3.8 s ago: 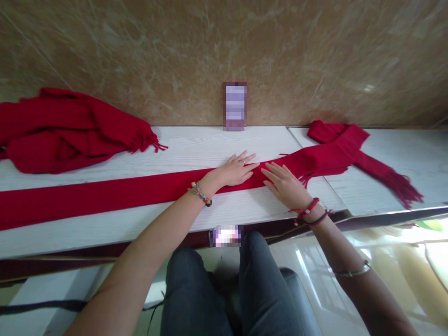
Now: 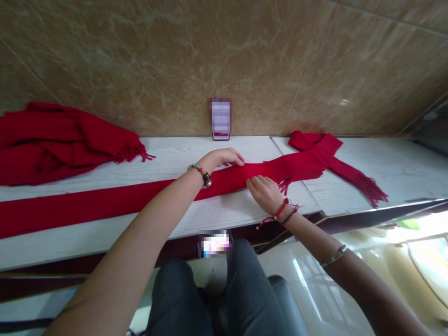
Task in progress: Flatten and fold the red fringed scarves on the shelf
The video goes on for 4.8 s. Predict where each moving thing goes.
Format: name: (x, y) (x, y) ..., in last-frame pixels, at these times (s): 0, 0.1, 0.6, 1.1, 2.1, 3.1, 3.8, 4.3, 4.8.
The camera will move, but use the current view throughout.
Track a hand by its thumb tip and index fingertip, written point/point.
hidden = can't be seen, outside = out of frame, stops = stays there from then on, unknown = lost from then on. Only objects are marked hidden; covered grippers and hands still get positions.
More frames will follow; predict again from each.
red fringed scarf: (203, 187) (212, 182) (243, 175) (230, 178) (227, 179) (216, 183) (156, 190) (153, 190) (151, 191)
left hand: (242, 167)/(246, 165) (245, 161)/(249, 159) (299, 115)/(302, 111) (303, 168)/(304, 155) (293, 172)/(298, 159) (296, 178)/(299, 163) (242, 176)/(247, 161) (242, 175)/(241, 157) (242, 177)/(242, 155)
right hand: (249, 184)/(250, 189) (252, 179)/(252, 184) (322, 127)/(314, 128) (323, 163)/(316, 156) (324, 167)/(316, 161) (307, 159)/(301, 153) (261, 155)/(258, 148) (251, 158)/(248, 150) (262, 146)/(259, 136)

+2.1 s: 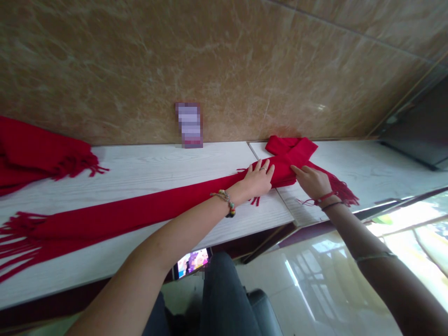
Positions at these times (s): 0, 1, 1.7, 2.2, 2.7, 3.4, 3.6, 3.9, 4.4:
red fringed scarf: (178, 200) (175, 201) (106, 212) (105, 214) (102, 215) (100, 216) (100, 216) (107, 215) (127, 208)
left hand: (267, 181)/(272, 167) (270, 187)/(274, 171) (213, 189)/(219, 172) (211, 188)/(211, 168) (211, 190)/(211, 165) (210, 190)/(211, 166) (211, 190)/(209, 163) (209, 191)/(212, 169) (212, 195)/(213, 171)
right hand: (298, 175)/(291, 168) (283, 166)/(278, 160) (233, 164)/(232, 156) (222, 168)/(220, 159) (232, 155)/(230, 144) (247, 161)/(245, 151) (227, 159)/(224, 148) (229, 169)/(225, 161) (236, 158)/(234, 148)

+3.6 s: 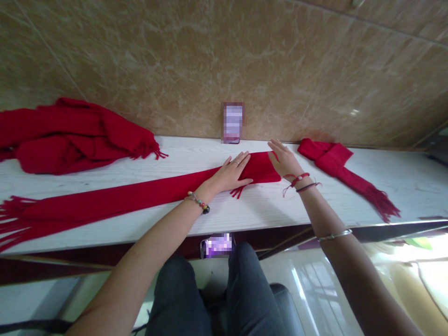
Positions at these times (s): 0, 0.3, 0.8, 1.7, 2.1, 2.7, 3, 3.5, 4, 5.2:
red fringed scarf: (169, 189) (172, 189) (187, 186) (200, 181) (203, 178) (220, 178) (225, 175) stops
left hand: (252, 181)/(251, 157) (250, 182)/(253, 163) (253, 185)/(253, 164) (245, 188)/(245, 168) (244, 186)/(245, 171) (233, 183)/(242, 176) (206, 181)/(224, 176) (149, 175)/(175, 171) (120, 185)/(148, 171) (137, 177)/(155, 173)
right hand: (270, 154)/(265, 145) (267, 164)/(262, 156) (277, 154)/(274, 145) (290, 155)/(288, 152) (267, 155)/(260, 150) (248, 169)/(244, 165) (248, 169)/(244, 165) (251, 169)/(246, 164) (252, 169)/(246, 164) (238, 176)/(227, 174)

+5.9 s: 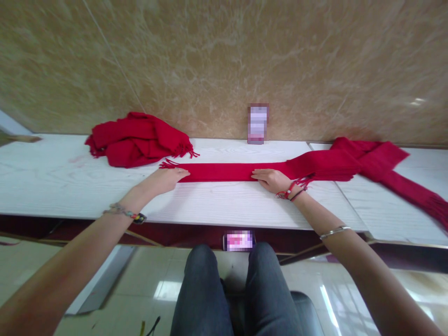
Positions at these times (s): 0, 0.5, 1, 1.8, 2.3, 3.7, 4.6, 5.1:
red fringed scarf: (249, 172) (252, 171) (253, 171) (253, 171) (253, 171) (246, 173) (245, 171) (255, 155)
left hand: (173, 177)/(190, 174) (244, 177)/(249, 168) (243, 178)/(246, 167) (241, 176)/(244, 165) (244, 179)/(247, 168) (252, 167)/(255, 161) (257, 165)/(253, 165) (268, 144)/(268, 145)
right hand: (260, 180)/(250, 178) (261, 175)/(255, 167) (262, 173)/(258, 164) (267, 170)/(266, 161) (262, 177)/(255, 168) (262, 179)/(254, 178) (259, 174)/(261, 179) (269, 153)/(267, 155)

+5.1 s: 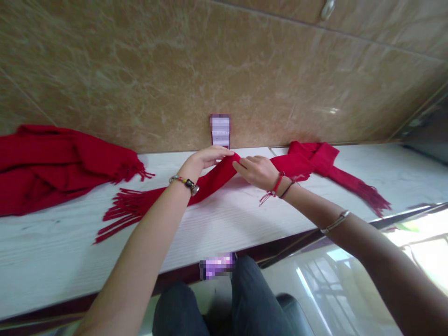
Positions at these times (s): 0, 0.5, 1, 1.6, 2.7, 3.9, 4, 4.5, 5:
red fringed scarf: (224, 171) (284, 161) (281, 171) (281, 173) (225, 176) (224, 175) (224, 175) (223, 180) (226, 178)
right hand: (238, 168)/(236, 169) (316, 147)/(309, 142) (314, 155)/(306, 147) (311, 161)/(305, 154) (252, 169)/(245, 169) (255, 178)/(243, 174) (254, 179)/(243, 174) (244, 162)/(240, 156) (263, 154)/(259, 144)

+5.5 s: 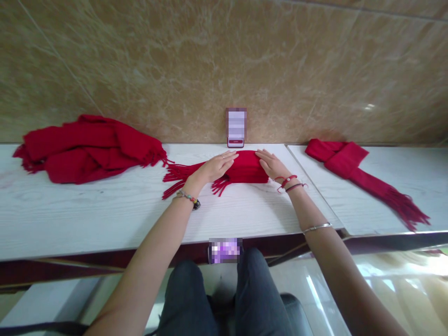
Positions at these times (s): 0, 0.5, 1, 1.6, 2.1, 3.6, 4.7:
left hand: (234, 162)/(239, 155) (239, 166)/(244, 158) (216, 166)/(216, 161) (221, 177)/(221, 168) (214, 181)/(218, 178) (215, 188)/(219, 189) (206, 186)/(217, 181)
right hand: (260, 161)/(252, 154) (254, 163)/(248, 155) (245, 172)/(240, 161) (253, 174)/(242, 165) (234, 183)/(227, 183) (234, 180)/(227, 179) (234, 178)/(231, 179)

